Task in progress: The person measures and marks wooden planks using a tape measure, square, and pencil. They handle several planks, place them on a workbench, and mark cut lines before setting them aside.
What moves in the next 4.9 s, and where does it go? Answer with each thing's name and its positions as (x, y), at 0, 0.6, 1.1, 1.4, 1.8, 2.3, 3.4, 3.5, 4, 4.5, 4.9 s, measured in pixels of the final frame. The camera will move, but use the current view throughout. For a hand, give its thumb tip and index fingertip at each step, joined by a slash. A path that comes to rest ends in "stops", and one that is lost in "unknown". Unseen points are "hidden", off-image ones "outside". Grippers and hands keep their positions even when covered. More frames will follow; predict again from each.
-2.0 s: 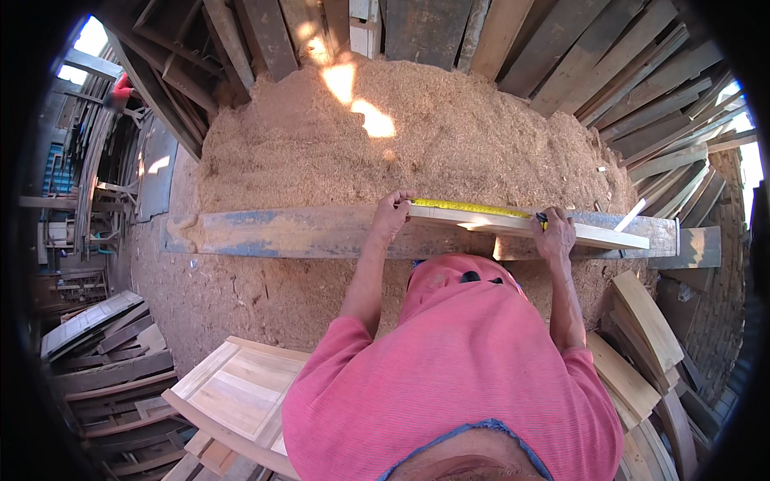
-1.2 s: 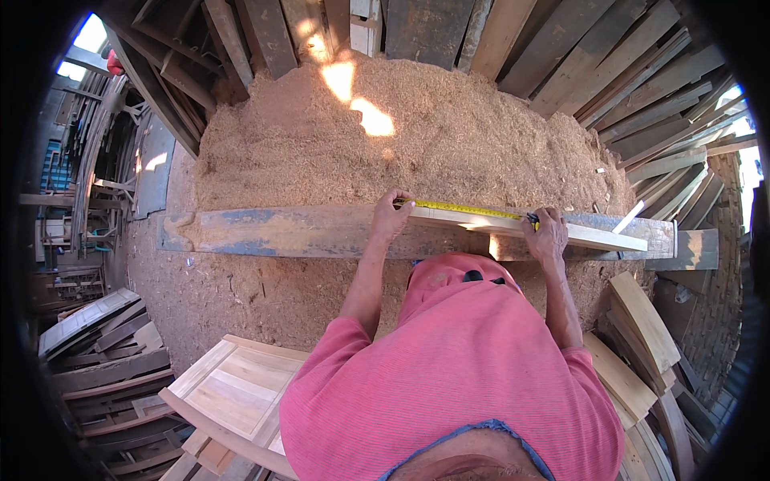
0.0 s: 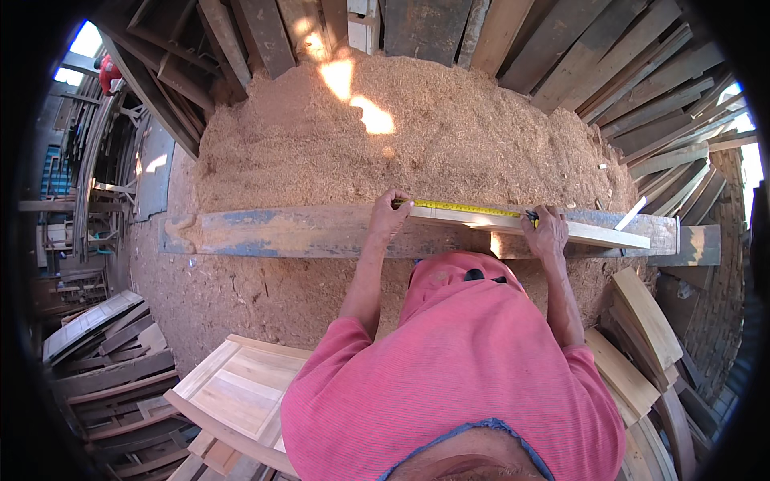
pale wide wooden plank: (527, 226) (528, 226) (552, 227) (550, 226) (555, 228) (561, 233) (550, 234) (549, 237) (538, 254) (518, 258) (510, 255)
yellow and black tape measure: (533, 218) (533, 218) (523, 218) (575, 230) (650, 264) (635, 254) (636, 239) stops
metal try square: (629, 215) (629, 215) (629, 215) (629, 215) (629, 215) (629, 215) (633, 215) (635, 215) (619, 216) (595, 219) (589, 221)
left hand: (410, 203)/(406, 201) (411, 204)/(407, 201) (481, 209)/(477, 197) (504, 228)/(507, 199) (503, 233)/(512, 215) (535, 245)/(538, 228) (517, 220)/(492, 227) (517, 224)/(491, 227) (520, 268)/(513, 259) (495, 274)/(489, 268) (474, 274)/(480, 267)
right hand: (526, 219)/(536, 213) (526, 219)/(537, 212) (510, 217)/(516, 212) (578, 216)/(573, 209) (661, 252)/(654, 250) (627, 250)/(628, 255) (607, 240)/(611, 235) (608, 236)/(612, 232) (598, 230)/(600, 226) (573, 236)/(576, 226) (570, 240)/(573, 226)

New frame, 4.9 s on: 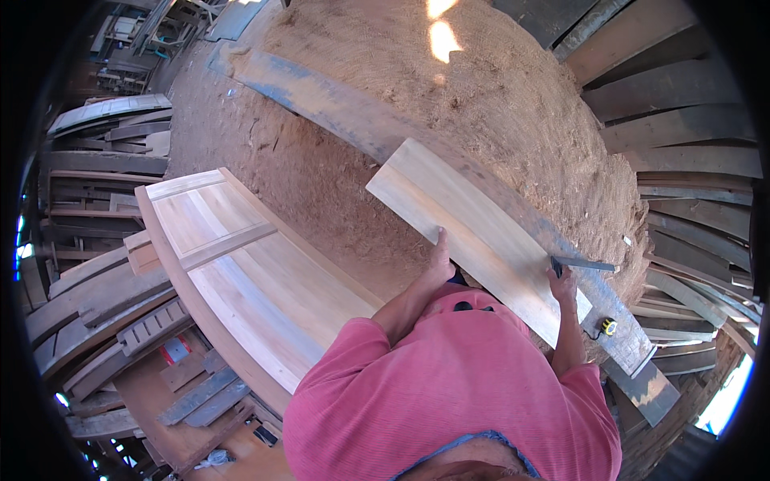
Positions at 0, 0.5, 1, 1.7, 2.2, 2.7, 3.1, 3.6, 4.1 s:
pale wide wooden plank: (484, 236) (485, 219) (487, 229) (491, 212) stops
metal try square: (575, 262) (579, 232) (570, 230) (561, 203) (486, 154) (490, 155) (488, 154) (432, 169) (419, 164)
left hand: (440, 227)/(452, 228) (446, 214)/(454, 215) (431, 214)/(429, 216) (430, 196)/(399, 191) (407, 173)/(398, 152) (414, 175)/(400, 160) (412, 176)/(393, 169) (424, 207)/(430, 206) (418, 197)/(423, 198)
right hand: (547, 269)/(560, 260) (551, 242)/(562, 233) (526, 252)/(551, 235) (534, 225)/(546, 216) (464, 194)/(485, 185) (474, 198)/(496, 191) (472, 195)/(494, 188) (424, 213)/(432, 204) (441, 162)/(439, 152)

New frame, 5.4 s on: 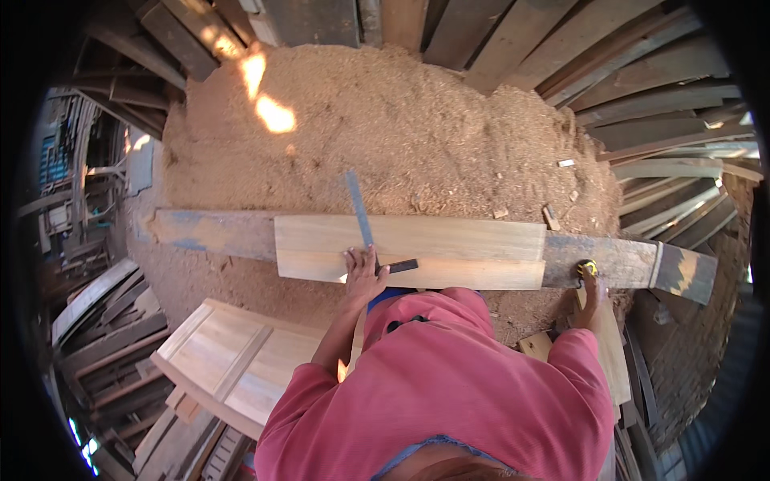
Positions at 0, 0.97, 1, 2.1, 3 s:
yellow and black tape measure: (587, 269) (378, 271) (370, 275) (295, 206) (297, 187)
pencil: hidden hidden hidden (296, 177) (304, 154)
left hand: (386, 270)/(369, 245) (364, 251)/(384, 243) (354, 257)/(373, 246) (304, 264)/(307, 266) (305, 262)/(307, 265)
right hand: (584, 267)/(601, 270) (386, 283)/(361, 243) (377, 287)/(352, 248) (303, 213)/(283, 205) (306, 190)/(288, 186)

